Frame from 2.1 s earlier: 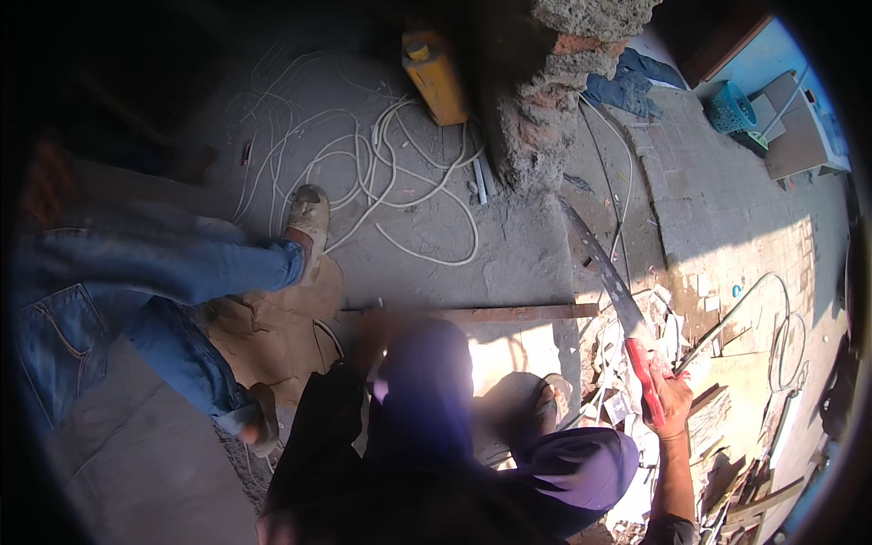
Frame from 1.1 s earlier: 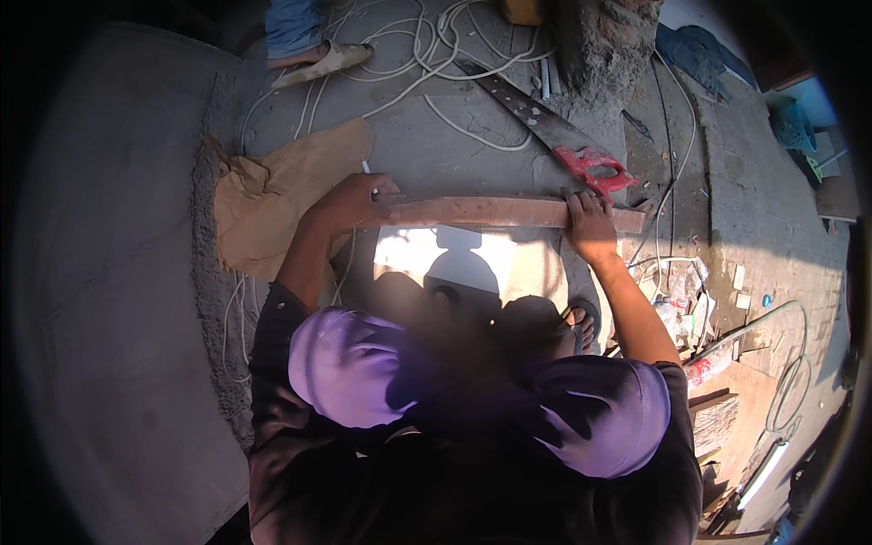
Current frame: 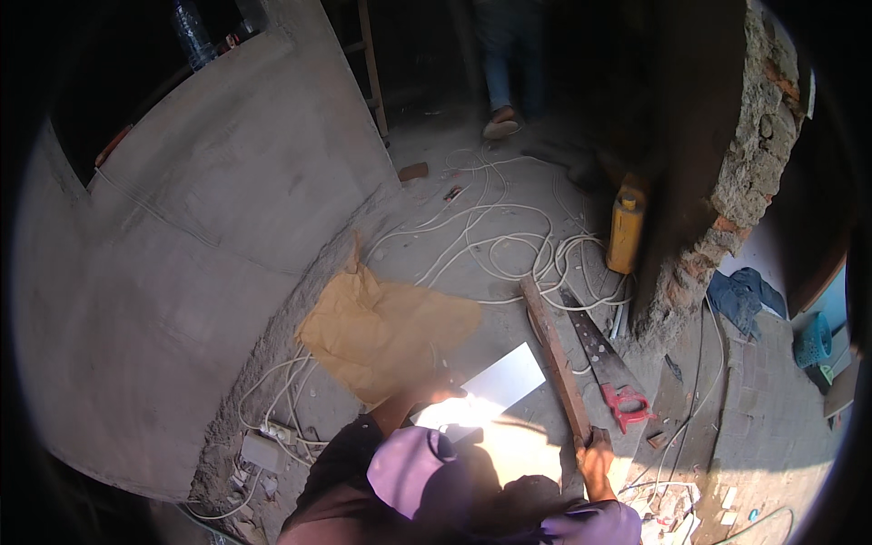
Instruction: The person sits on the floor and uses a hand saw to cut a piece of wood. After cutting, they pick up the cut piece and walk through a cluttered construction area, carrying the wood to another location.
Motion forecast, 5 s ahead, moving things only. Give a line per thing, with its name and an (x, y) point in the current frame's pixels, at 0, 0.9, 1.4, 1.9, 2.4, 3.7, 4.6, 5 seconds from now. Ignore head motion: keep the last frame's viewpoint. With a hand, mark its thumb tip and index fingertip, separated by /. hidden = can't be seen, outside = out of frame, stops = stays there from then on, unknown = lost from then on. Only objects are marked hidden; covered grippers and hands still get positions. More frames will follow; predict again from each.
hand saw with red handle: (604, 364) (604, 364) (604, 364) (604, 364) (604, 364) (604, 364) (604, 364) (615, 388)
long reddish wooden plank: (557, 361) (571, 388) (575, 392) (573, 384) (563, 378) (538, 366) (507, 306) (517, 357)
white rectangular panel: (484, 392) (650, 435) (637, 463) (619, 449) (562, 435) (551, 416) (530, 374) (530, 374)
white cigarette: hidden (571, 416) (554, 380) (537, 389) (518, 400) (497, 377) (448, 319) (426, 329)
left hand: (464, 396)/(462, 387) (560, 432)/(580, 421) (571, 414)/(567, 400) (581, 433)/(577, 432) (565, 415)/(544, 407) (535, 389)/(512, 381) (485, 342)/(475, 331) (443, 376)/(440, 354)
right hand: (578, 440)/(593, 429) (657, 466)/(654, 461) (631, 500)/(639, 491) (625, 480)/(628, 468) (566, 459)/(560, 447) (514, 459)/(520, 449) (559, 404)/(568, 392) (619, 434)/(626, 424)

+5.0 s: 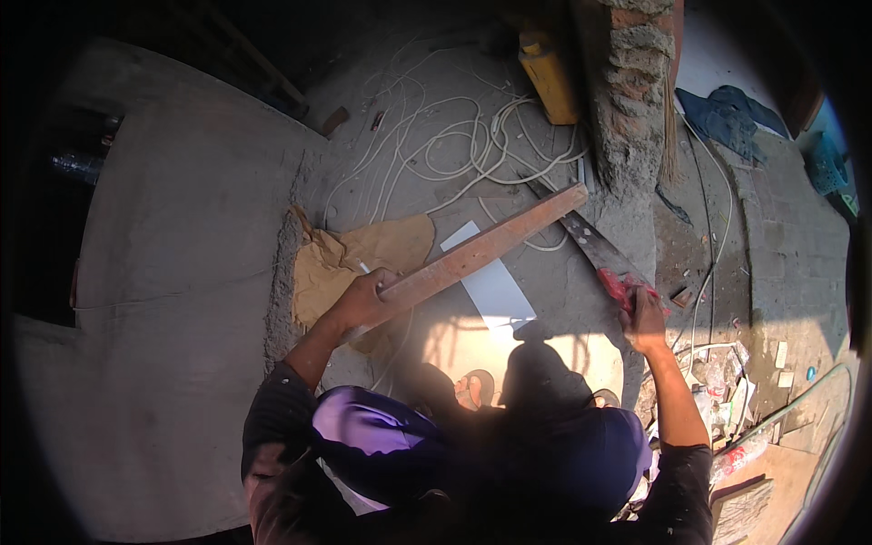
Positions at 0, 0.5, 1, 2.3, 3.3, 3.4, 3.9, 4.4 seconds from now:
hand saw with red handle: (599, 255) (718, 432) (670, 386) (644, 358) (665, 340) (686, 354) (727, 430) (703, 393)
long reddish wooden plank: (470, 256) (568, 296) (641, 323) (644, 317) (647, 312) (648, 313) (665, 338) (666, 335)
white cigarette: (364, 268) (540, 247) (647, 279) (612, 259) (618, 260) (622, 265) (653, 294) (636, 286)
left hand: (397, 306)/(391, 284) (535, 305)/(546, 276) (619, 316)/(637, 295) (632, 290)/(628, 276) (625, 300)/(635, 271) (620, 298)/(634, 271) (644, 312)/(659, 304) (635, 315)/(650, 295)
right hand: (624, 307)/(629, 294) (692, 460)/(698, 468) (630, 455)/(646, 449) (620, 436)/(634, 423) (642, 422)/(656, 409) (653, 442)/(670, 430) (696, 489)/(724, 484) (672, 446)/(693, 436)

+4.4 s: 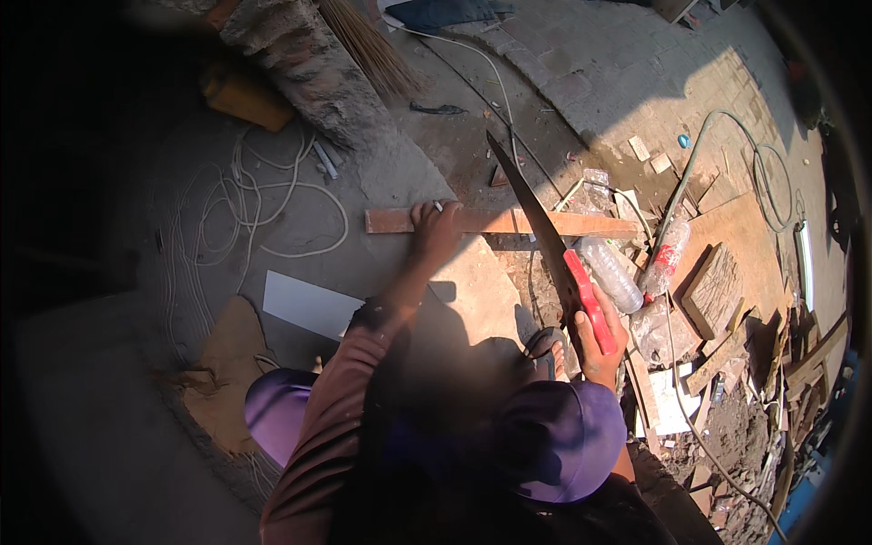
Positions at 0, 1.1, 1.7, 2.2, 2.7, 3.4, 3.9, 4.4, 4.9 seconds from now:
hand saw with red handle: (556, 259) (547, 266) (526, 249) (528, 255) (511, 240) (548, 279) (530, 247) (532, 242) (512, 223)
long reddish wooden plank: (501, 221) (529, 240) (517, 238) (516, 244) (517, 251) (531, 243) (537, 245) stops
white cigarette: (439, 206) (440, 219) hidden hidden hidden (457, 216) (459, 210) stops
left hand: (459, 229)/(458, 203) (471, 244)/(464, 217) (602, 245)/(605, 227) (598, 253)/(594, 250) (593, 243)/(591, 235) (471, 245)/(465, 217) (467, 244)/(467, 218) (456, 240)/(458, 214) (455, 242)/(454, 215)
right hand: (580, 314)/(595, 287) (581, 325)/(587, 292) (576, 332)/(579, 303) (594, 352)/(598, 321) (571, 318)/(569, 293) (585, 338)/(585, 305) (564, 293)/(563, 265) (574, 299)/(571, 268) (550, 282)/(548, 250)

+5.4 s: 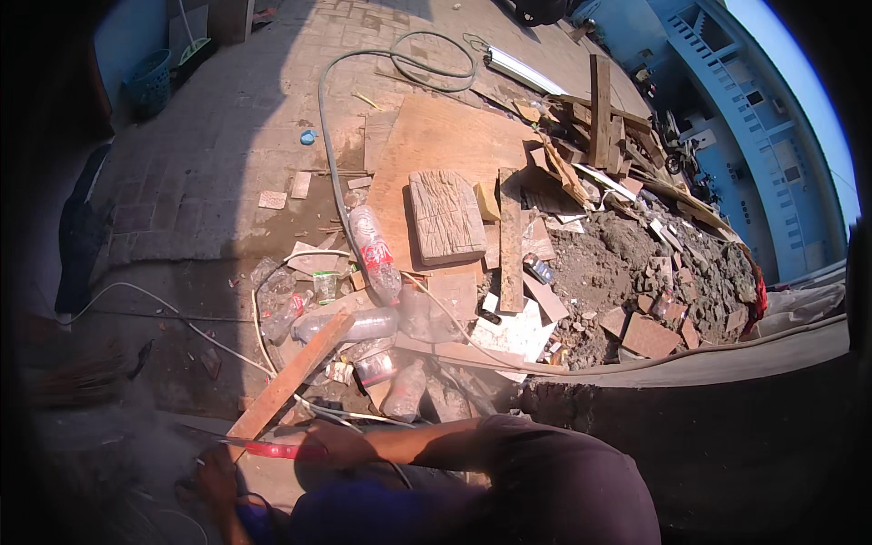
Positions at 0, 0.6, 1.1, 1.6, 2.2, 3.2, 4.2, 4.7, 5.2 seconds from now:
hand saw with red handle: (245, 444) (233, 452) (228, 438) (247, 455) (290, 454) (264, 447) (236, 443) (244, 435) (248, 444)
long reddish wooden plank: (277, 392) (265, 393) (262, 393) (257, 400) (282, 387) (276, 390) stops
white cigarette: (200, 462) (199, 464) (207, 442) (192, 447) hidden hidden hidden hidden hidden
left hand: (227, 465)/(210, 456) (228, 465)/(209, 457) (227, 458)/(222, 451) (224, 463)/(210, 455) (275, 406)/(265, 389) (271, 405)/(263, 396) (274, 402)/(267, 392) (272, 397)/(264, 386) (270, 396)/(261, 386)
right hand: (311, 460)/(286, 450) (299, 473)/(284, 461) (278, 442)/(253, 422) (310, 457)/(274, 444) (353, 470)/(315, 451) (314, 456)/(286, 444) (287, 459)/(260, 441) (284, 451)/(263, 434) (300, 459)/(270, 437)

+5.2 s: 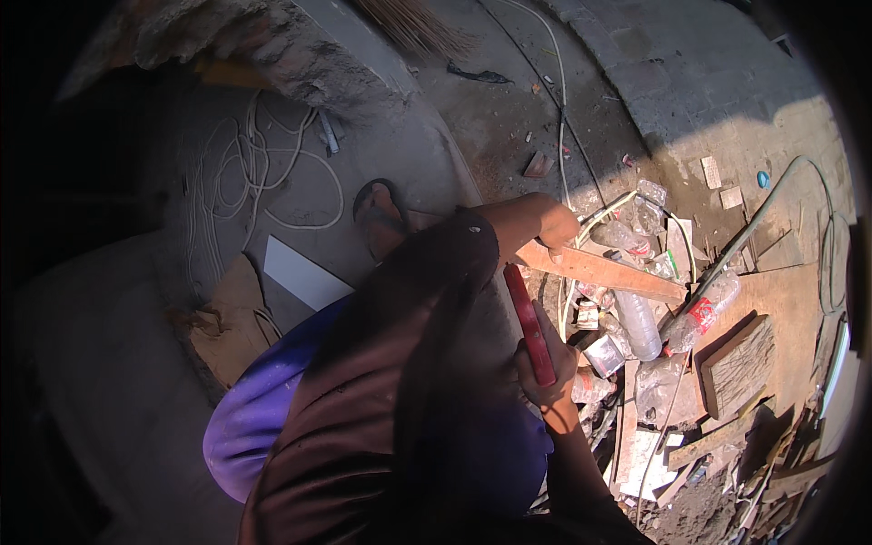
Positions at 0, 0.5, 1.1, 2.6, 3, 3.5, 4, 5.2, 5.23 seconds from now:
hand saw with red handle: (514, 277) (545, 328) (565, 379) (556, 328) (534, 253) (536, 255) (534, 259) (526, 258) (525, 252)
long reddish wooden plank: (561, 260) (567, 263) (566, 261) (569, 256) (572, 258) (574, 257) (572, 255) (577, 238) (581, 231)
left hand: (551, 260)/(553, 242) (556, 266)/(557, 244) (561, 260)/(562, 243) (555, 253)/(557, 234) (563, 258)/(565, 240) (565, 258)/(565, 236) (566, 251)/(565, 232) (568, 246)/(569, 223) (566, 238)/(567, 217)
right hand: (528, 350)/(539, 305) (555, 407)/(566, 365) (573, 444)/(585, 401) (565, 409)/(580, 365) (536, 300)/(542, 266) (546, 321)/(548, 287) (554, 339)/(559, 301) (536, 323)/(541, 275) (532, 317)/(536, 268)

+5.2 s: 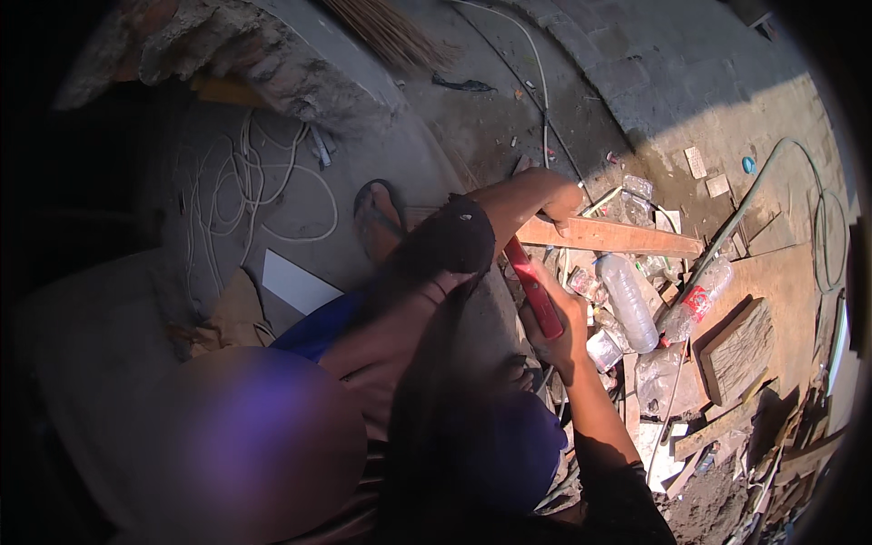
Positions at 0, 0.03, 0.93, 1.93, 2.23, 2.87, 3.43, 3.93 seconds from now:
hand saw with red handle: (515, 252) (514, 246) (481, 209) (463, 194) (505, 283) (465, 181) (475, 188) (524, 267)
long reddish wooden plank: (565, 233) (568, 226) (521, 209) (523, 225) (522, 228) (528, 197) (543, 203) (534, 207)
left hand: (556, 241)/(557, 219) (554, 234)/(554, 213) (518, 207)/(515, 197) (509, 230)/(517, 216) (509, 233)/(516, 221) (512, 200)/(514, 187) (525, 209)/(524, 193) (521, 210)/(523, 195)
right hand: (529, 315)/(530, 267) (524, 309)/(525, 261) (479, 243)/(481, 197) (476, 257)/(487, 212) (510, 375)/(531, 307) (490, 251)/(495, 204) (498, 260)/(503, 208) (545, 359)/(555, 284)

